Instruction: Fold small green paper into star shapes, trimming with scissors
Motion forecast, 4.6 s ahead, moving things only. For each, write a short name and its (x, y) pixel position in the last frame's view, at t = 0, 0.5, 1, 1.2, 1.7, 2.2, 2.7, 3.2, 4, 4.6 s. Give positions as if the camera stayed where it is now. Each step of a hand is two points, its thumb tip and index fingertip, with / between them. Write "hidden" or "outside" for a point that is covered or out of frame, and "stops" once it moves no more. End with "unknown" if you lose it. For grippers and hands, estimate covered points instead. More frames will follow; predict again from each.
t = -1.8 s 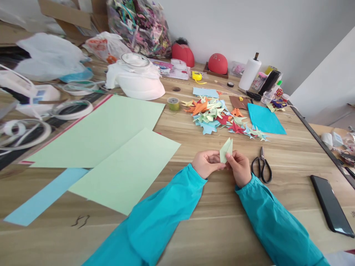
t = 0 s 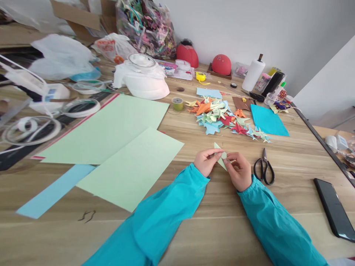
left hand: (223, 154)/(225, 151) (225, 157)/(225, 155) (226, 160)/(228, 157) (226, 159)/(228, 158) (229, 161)/(226, 159) (227, 159)/(225, 157) (226, 157)/(224, 157) (225, 156)/(223, 156) (225, 158)/(222, 155) (228, 158)/(222, 156)

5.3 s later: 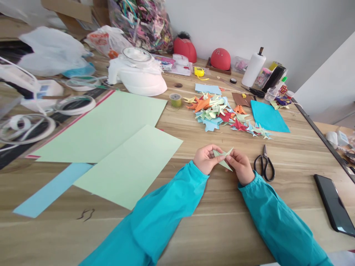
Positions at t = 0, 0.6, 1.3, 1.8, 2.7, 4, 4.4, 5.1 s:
small folded green paper: (224, 157) (226, 150) (230, 151) (232, 152) (227, 157) (226, 158) (227, 158) (226, 155)
left hand: (229, 157)/(222, 153) (225, 151)/(215, 134) (219, 151)/(227, 144) (225, 156)/(230, 153) (227, 154)/(221, 154) (225, 152)/(220, 154) (226, 150)/(222, 152) (226, 151)/(222, 157)
right hand: (227, 156)/(228, 162) (231, 151)/(232, 155) (232, 151)/(232, 152) (232, 152)/(230, 151) (225, 157)/(228, 156) (223, 161)/(227, 155) (224, 159)/(228, 154) (227, 155)/(231, 149)

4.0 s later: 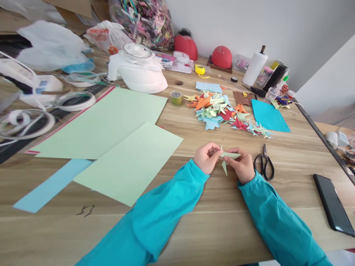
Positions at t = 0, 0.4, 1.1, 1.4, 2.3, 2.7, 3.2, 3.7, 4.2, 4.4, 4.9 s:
left hand: (225, 151)/(221, 152) (226, 149)/(223, 151) (226, 150)/(222, 156) (227, 152)/(223, 157) (229, 154)/(224, 160) (229, 153)/(224, 162) (231, 154)/(223, 160) (224, 148)/(223, 157) (231, 154)/(224, 161) (231, 154)/(224, 161) (231, 155)/(226, 159)
right hand: (223, 159)/(227, 154) (224, 158)/(228, 152) (227, 153)/(231, 148) (223, 159)/(224, 159) (226, 158)/(226, 160) (227, 159)/(226, 162) (226, 159)/(225, 161) (224, 161)/(225, 165) (225, 159)/(225, 163) (226, 160)/(225, 165) (228, 156)/(226, 162)

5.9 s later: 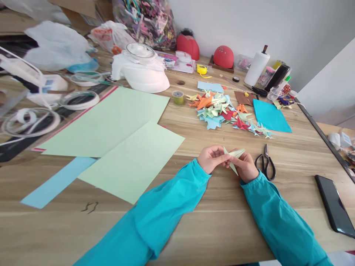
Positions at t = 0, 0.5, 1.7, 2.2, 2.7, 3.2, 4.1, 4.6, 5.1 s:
small folded green paper: (232, 156) (232, 157) (231, 156) (229, 150) (227, 149) (226, 148) stops
left hand: (233, 156)/(226, 159) (230, 151)/(224, 155) (223, 144)/(225, 152) (226, 148)/(222, 149) (226, 149)/(220, 146) (227, 152)/(221, 149) (229, 155)/(225, 151) stops
right hand: (229, 157)/(227, 159) (228, 158)/(227, 159) (226, 158)/(227, 160) (232, 152)/(228, 152) (226, 156)/(224, 159) (225, 157)/(224, 159) (225, 158)/(225, 161) stops

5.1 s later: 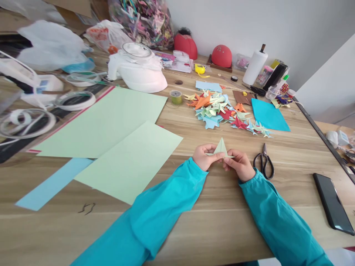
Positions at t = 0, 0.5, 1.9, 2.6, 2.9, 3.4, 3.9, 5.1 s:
left hand: (228, 155)/(224, 152) (227, 154)/(224, 152) (225, 156)/(226, 149) (222, 153)/(221, 144) (222, 158)/(222, 143) (222, 152)/(223, 147) stops
right hand: (224, 158)/(225, 162) (225, 158)/(225, 162) (229, 152)/(229, 151) (222, 162)/(215, 159) (229, 154)/(226, 150) (226, 154)/(223, 157) (227, 153)/(225, 158) (225, 156)/(221, 152)

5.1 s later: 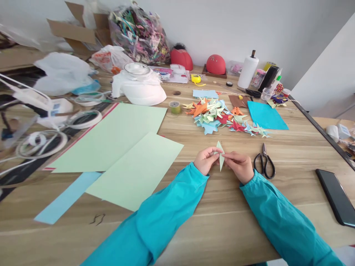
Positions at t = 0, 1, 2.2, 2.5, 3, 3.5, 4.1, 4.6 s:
left hand: (222, 154)/(223, 153) (224, 156)/(224, 152) (224, 156)/(225, 153) (225, 157)/(226, 154) stops

